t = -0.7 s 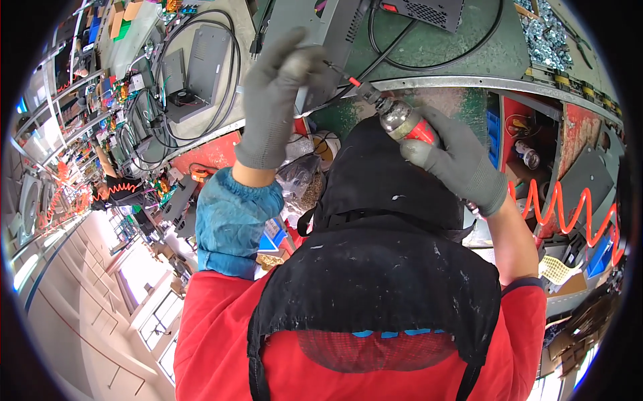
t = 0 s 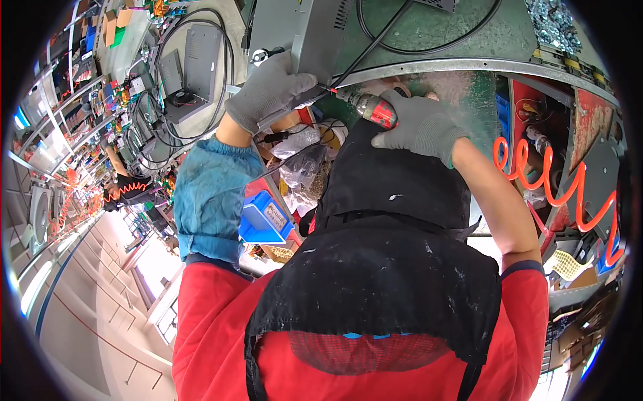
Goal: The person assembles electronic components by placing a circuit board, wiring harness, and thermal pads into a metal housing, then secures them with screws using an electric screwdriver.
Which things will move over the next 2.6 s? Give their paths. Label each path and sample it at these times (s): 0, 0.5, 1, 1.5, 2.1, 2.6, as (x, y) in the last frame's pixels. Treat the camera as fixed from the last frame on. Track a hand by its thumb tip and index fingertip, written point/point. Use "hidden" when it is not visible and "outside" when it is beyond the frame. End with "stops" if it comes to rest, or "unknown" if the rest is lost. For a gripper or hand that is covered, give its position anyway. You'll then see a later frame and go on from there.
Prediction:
gray metal housing with vent slots: (301, 42) (299, 36) (297, 25) (298, 25) (284, 24) (196, 6)
gray metal housing with round hole: (434, 4) (434, 4) (434, 4) (434, 4) (434, 4) outside
left hand: (312, 81)/(316, 71) (312, 81)/(311, 75) (313, 83)/(315, 74) (313, 54)/(298, 42) (325, 13)/(313, 17) (175, 17)/(182, 15)
right hand: (380, 145)/(386, 103) (384, 122)/(381, 85) (384, 124)/(386, 87) (566, 86)/(576, 93) unknown

